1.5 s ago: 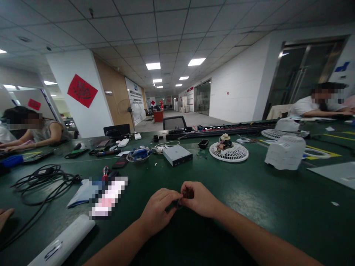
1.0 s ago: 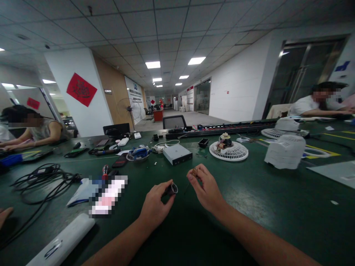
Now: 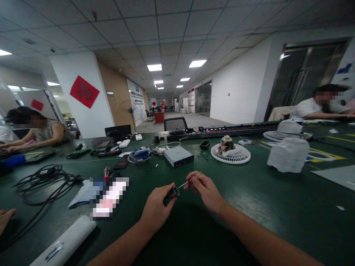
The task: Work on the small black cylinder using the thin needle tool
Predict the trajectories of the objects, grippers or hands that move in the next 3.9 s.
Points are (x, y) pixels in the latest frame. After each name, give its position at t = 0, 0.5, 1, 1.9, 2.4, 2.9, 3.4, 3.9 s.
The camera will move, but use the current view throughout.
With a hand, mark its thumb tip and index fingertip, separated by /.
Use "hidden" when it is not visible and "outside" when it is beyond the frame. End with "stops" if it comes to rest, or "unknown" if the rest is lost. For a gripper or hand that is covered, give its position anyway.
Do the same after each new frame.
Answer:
small black cylinder: (171, 195) (171, 195) (171, 196) (172, 199) (175, 201) (175, 200) (176, 201) (172, 194)
thin needle tool with red handle: (188, 182) (188, 183) (203, 170) (191, 191) (193, 192) (192, 194) (191, 196) (202, 176)
small round dark cap: (176, 191) (176, 191) (199, 194) (181, 195) (182, 199) (181, 199) (181, 200) (177, 192)
left hand: (173, 199)/(175, 184) (173, 199)/(176, 186) (171, 199)/(175, 188) (174, 202)/(177, 192) (178, 206)/(181, 195) (177, 204)/(181, 194) (179, 206)/(183, 195) (174, 199)/(176, 188)
right hand: (190, 176)/(186, 180) (189, 177)/(185, 183) (201, 170)/(197, 171) (185, 195)/(181, 194) (184, 200)/(185, 197) (181, 197)/(182, 198) (183, 201)/(185, 200) (196, 172)/(190, 172)

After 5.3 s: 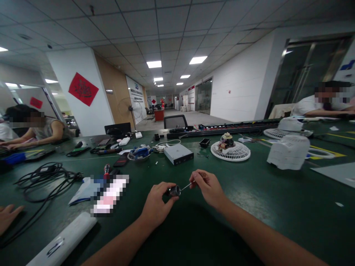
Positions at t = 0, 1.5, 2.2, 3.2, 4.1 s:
small black cylinder: (173, 192) (170, 193) (173, 194) (175, 200) (172, 191)
thin needle tool with red handle: (191, 183) (191, 187) (191, 191) (190, 190) (190, 181)
small round dark cap: (178, 191) (192, 203) (180, 192) (181, 198) (177, 190)
left hand: (175, 197)/(176, 186) (172, 197)/(174, 189) (177, 200)/(178, 191) (178, 205)/(182, 196) (174, 196)/(176, 187)
right hand: (191, 172)/(189, 182) (185, 189)/(187, 191) (183, 193)/(178, 192) (184, 196)/(183, 194) (192, 171)/(189, 179)

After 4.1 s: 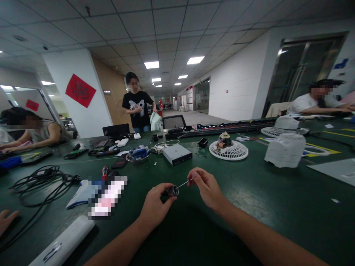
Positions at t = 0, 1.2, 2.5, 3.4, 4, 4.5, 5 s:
small black cylinder: (171, 192) (170, 192) (166, 193) (174, 204) (174, 195) (171, 193) (171, 193)
thin needle tool with red handle: (189, 181) (188, 181) (198, 189) (189, 193) (192, 185) (188, 186) (189, 187)
small round dark cap: (176, 191) (175, 190) (174, 196) (180, 203) (179, 194) (176, 191) (177, 191)
left hand: (173, 197)/(175, 187) (173, 198)/(175, 188) (168, 197)/(170, 190) (177, 206)/(183, 200) (176, 201)/(179, 190) (174, 198)/(175, 188) (173, 197)/(176, 188)
right hand: (191, 171)/(188, 179) (186, 176)/(186, 181) (176, 199)/(176, 195) (183, 202)/(183, 196) (187, 183)/(180, 181) (189, 176)/(187, 189) (187, 175)/(187, 190)

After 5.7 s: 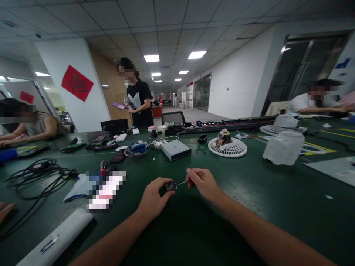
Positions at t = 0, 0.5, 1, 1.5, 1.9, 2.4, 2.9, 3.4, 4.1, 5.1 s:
thin needle tool with red handle: (187, 181) (187, 182) (187, 182) (187, 182) (186, 182) (192, 176) (197, 188) (189, 189) (193, 179) (184, 175)
small round dark cap: (174, 185) (176, 187) (175, 188) (177, 189) (175, 190) (184, 200) (181, 195) (178, 190) (176, 189) (174, 185)
right hand: (186, 169)/(186, 183) (185, 169)/(187, 183) (184, 171)/(186, 184) (184, 171)/(186, 185) (183, 171)/(185, 184) (192, 165)/(189, 177) (180, 201)/(182, 200) (180, 191)/(177, 190) (191, 182)/(183, 181) (186, 171)/(184, 174)

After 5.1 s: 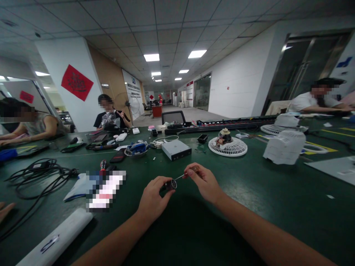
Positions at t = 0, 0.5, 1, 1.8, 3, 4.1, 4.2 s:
thin needle tool with red handle: (185, 174) (183, 179) (195, 175) (188, 184) (191, 171) (186, 176) (186, 178)
small round dark cap: (174, 184) (174, 186) (190, 195) (178, 188) (173, 184) (175, 187) (175, 187)
left hand: (171, 190)/(173, 182) (171, 191)/(174, 183) (169, 193)/(173, 185) (174, 197)/(177, 183) (170, 191)/(173, 181) stops
right hand: (187, 170)/(185, 173) (185, 173)/(183, 176) (189, 174)/(185, 177) (181, 189)/(178, 188) (193, 164)/(188, 169) (187, 169)/(185, 174) (186, 169)/(185, 174)

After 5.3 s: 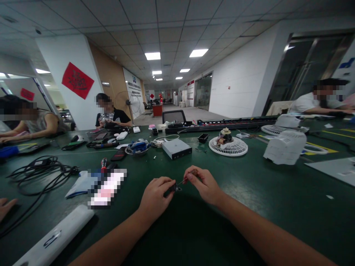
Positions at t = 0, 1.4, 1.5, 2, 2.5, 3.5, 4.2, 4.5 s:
thin needle tool with red handle: (185, 180) (188, 184) (188, 185) (186, 184) (192, 170) (184, 176) stops
small round dark cap: (179, 189) (176, 188) (176, 188) (176, 187) (171, 182) stops
left hand: (171, 191)/(177, 183) (173, 193)/(177, 178) (174, 193)/(177, 178) (172, 192)/(178, 181) (169, 187)/(172, 176) stops
right hand: (186, 174)/(184, 179) (180, 187)/(177, 187) (180, 187)/(177, 189) (178, 188)/(180, 185) (197, 163)/(190, 165) (186, 171)/(183, 174) (187, 168)/(184, 174) (186, 172)/(182, 174)

